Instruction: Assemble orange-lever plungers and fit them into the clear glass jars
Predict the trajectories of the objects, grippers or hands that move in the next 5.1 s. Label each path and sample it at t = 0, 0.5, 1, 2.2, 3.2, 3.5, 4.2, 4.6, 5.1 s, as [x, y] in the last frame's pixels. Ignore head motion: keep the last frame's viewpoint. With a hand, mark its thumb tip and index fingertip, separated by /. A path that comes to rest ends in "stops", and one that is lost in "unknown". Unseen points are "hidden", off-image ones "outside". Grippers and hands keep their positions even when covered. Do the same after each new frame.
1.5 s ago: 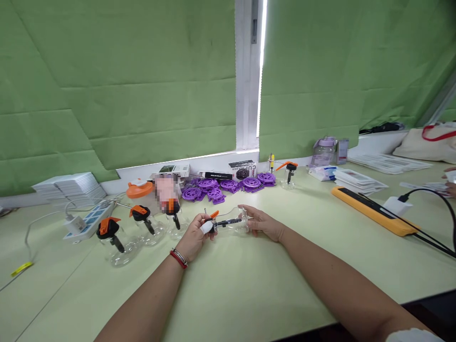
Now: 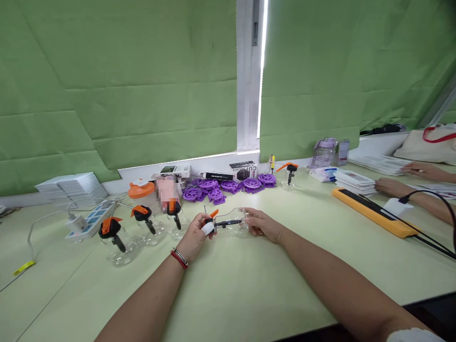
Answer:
clear glass jar with orange-lever pump: [229, 223] [229, 223] [226, 222] [247, 201] stops
clear glass jar with orange-lever pump: [176, 219] [176, 219] [176, 219] [212, 211] [227, 204] stops
clear glass jar with orange-lever pump: [149, 225] [149, 225] [149, 225] [149, 225] [149, 225] [149, 225] [178, 212] [199, 208] [212, 199]
clear glass jar: [123, 250] [123, 250] [123, 250] [123, 250] [123, 245] [123, 244] [160, 237] [181, 229] [199, 217]
black pump head with orange lever: [110, 227] [110, 227] [110, 227] [110, 227] [110, 227] [111, 227] [151, 216] [175, 209] [194, 201]
black plastic pump tube: [121, 246] [121, 246] [121, 246] [121, 246] hidden hidden [158, 234] [180, 225] [198, 216]
left hand: [215, 224]/[212, 220] [216, 226]/[213, 221] [215, 223]/[212, 212] [214, 224]/[206, 202] [150, 233]/[101, 222] [131, 238]/[118, 229] [162, 242]/[174, 218] [184, 235]/[192, 211] [207, 224]/[207, 211]
right hand: [245, 219]/[238, 212] [245, 218]/[238, 214] [238, 233]/[233, 208] [244, 216]/[251, 202] [245, 216]/[253, 202] [245, 217]/[253, 202] [245, 217]/[252, 203] [245, 217]/[252, 202] [238, 218]/[257, 190]

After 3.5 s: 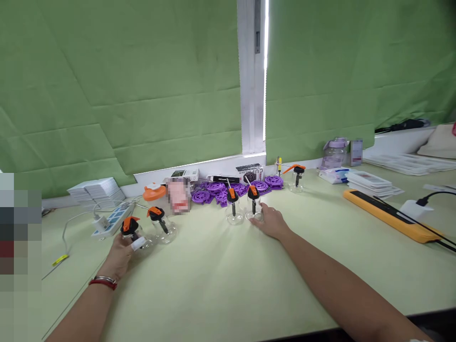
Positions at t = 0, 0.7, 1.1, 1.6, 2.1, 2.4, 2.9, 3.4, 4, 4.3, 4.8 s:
clear glass jar with orange-lever pump: [233, 206] [233, 206] [233, 206] [233, 206] [235, 199] stops
clear glass jar with orange-lever pump: [162, 224] [187, 213] [206, 209] [219, 201] stops
clear glass jar: [140, 241] [172, 235] [190, 229] [206, 218] [209, 214] [210, 213] [208, 224] [227, 268] [207, 266] stops
black pump head with orange lever: [130, 225] [164, 217] [184, 210] [202, 203] [205, 199] [205, 197] [203, 207] [223, 235] [208, 235] stops
black plastic pump tube: hidden [170, 233] [189, 225] [206, 216] [208, 211] [208, 210] [206, 220] [225, 258] [206, 259] [208, 259] [210, 258]
left hand: [147, 236]/[136, 228] [173, 240]/[184, 218] [193, 234]/[200, 212] [214, 224]/[215, 212] [218, 219]/[216, 207] [219, 218]/[215, 207] [216, 227]/[210, 215] [226, 273]/[237, 250] [213, 228]/[214, 235] unknown
right hand: [251, 218]/[259, 204] [251, 218]/[259, 205] [251, 218]/[258, 204] [244, 219]/[263, 192] [244, 210]/[264, 190] [244, 209]/[262, 189] [247, 213]/[265, 192] [241, 200]/[238, 211] [232, 220]/[233, 224] [235, 219]/[239, 225] [234, 220]/[238, 226]

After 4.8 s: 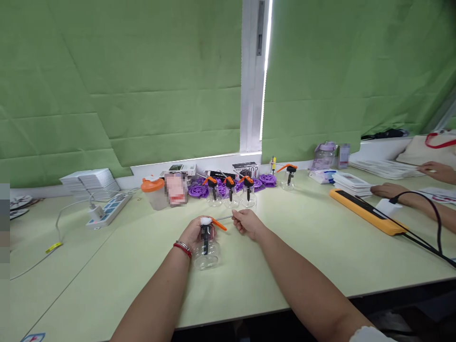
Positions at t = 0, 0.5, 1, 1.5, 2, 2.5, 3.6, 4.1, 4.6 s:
clear glass jar: [207, 253] [206, 251] [206, 240] [216, 221] [223, 219] [220, 217] [216, 218] [215, 218] [289, 199]
black pump head with orange lever: [207, 227] [207, 226] [196, 220] [195, 214] [203, 223] [198, 221] [193, 221] [189, 221] [196, 222]
black plastic pump tube: [206, 246] [205, 246] [203, 238] [213, 220] [222, 219] [219, 217] [212, 218] [208, 217] [214, 222]
left hand: [212, 221]/[213, 221] [211, 221]/[213, 219] [196, 211]/[200, 215] [193, 207]/[196, 207] [206, 208]/[205, 219] [200, 207]/[200, 218] [196, 208]/[196, 218] [192, 208]/[191, 218] [197, 212]/[197, 217]
right hand: [230, 212]/[233, 218] [232, 215]/[233, 215] [231, 223]/[229, 223] [231, 207]/[226, 215] [228, 222]/[226, 205] [229, 224]/[226, 202] [220, 228]/[224, 201] [234, 227]/[223, 224] [283, 207]/[297, 202]

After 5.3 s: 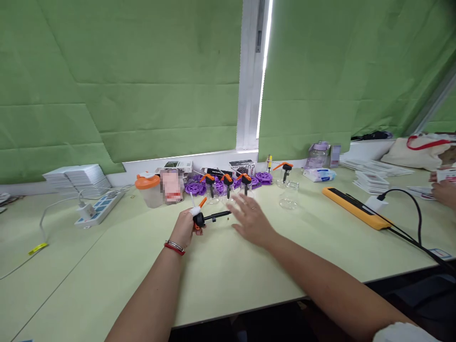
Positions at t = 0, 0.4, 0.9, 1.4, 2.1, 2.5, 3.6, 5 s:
black pump head with orange lever: [199, 219] [204, 210] [216, 225] [215, 225] stops
black plastic pump tube: [221, 215] [226, 209] [229, 223] stops
left hand: [201, 208]/[202, 217] [192, 208]/[191, 198] [224, 226]/[217, 219] [223, 226]/[216, 226] [224, 224]/[216, 226] stops
right hand: [237, 219]/[231, 203] [229, 210]/[222, 209] [233, 223]/[231, 223] [232, 225]/[227, 220] stops

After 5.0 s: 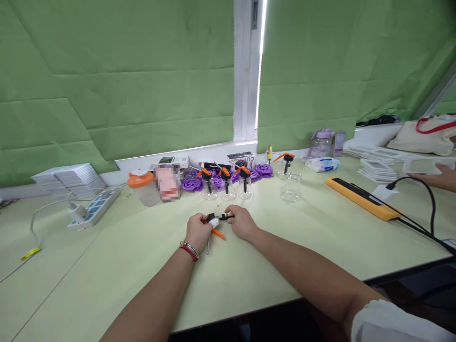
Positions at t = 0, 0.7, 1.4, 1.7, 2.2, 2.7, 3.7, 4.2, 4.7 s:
black pump head with orange lever: [212, 219] [196, 217] [191, 217] stops
black plastic pump tube: [227, 217] [240, 213] [247, 211] stops
left hand: [218, 220]/[212, 222] [201, 217]/[194, 218] [220, 220]/[223, 211] [218, 223]/[221, 220] [236, 216]/[239, 213] [233, 214]/[236, 216] [236, 209]/[240, 211] [239, 207]/[244, 209] [241, 205]/[246, 207]
right hand: [230, 220]/[225, 214] [240, 218]/[237, 215] [246, 214]/[244, 212] [246, 214]/[243, 212] [247, 214]/[244, 212] [253, 213]/[249, 211] [247, 209]/[242, 209] stops

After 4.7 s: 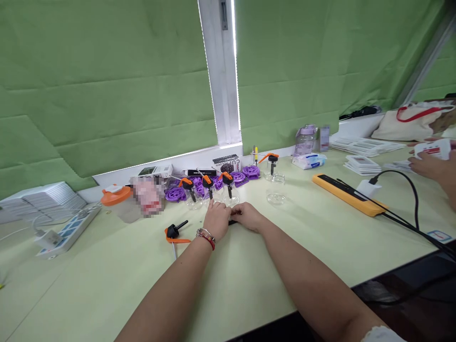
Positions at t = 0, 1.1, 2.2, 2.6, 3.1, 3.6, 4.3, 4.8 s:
black pump head with orange lever: [172, 232] [172, 232] [172, 232] [172, 232] [172, 232] [174, 232] [185, 243] [185, 256]
small metal spring: hidden [232, 217] [231, 214] [230, 214] [231, 214] [231, 211] [198, 249] hidden
left hand: [225, 214]/[231, 216] [226, 226]/[231, 225] [225, 224]/[232, 224] [226, 224]/[232, 223] [227, 223]/[231, 221] [178, 227]/[169, 227] [183, 252]/[185, 242] [182, 269]/[190, 255]
right hand: [232, 218]/[227, 217] [234, 215]/[233, 215] [235, 214]/[233, 218] [235, 215]/[232, 217] [233, 211]/[233, 216] [232, 208]/[235, 215] [198, 246]/[202, 258] [184, 238]/[193, 248]

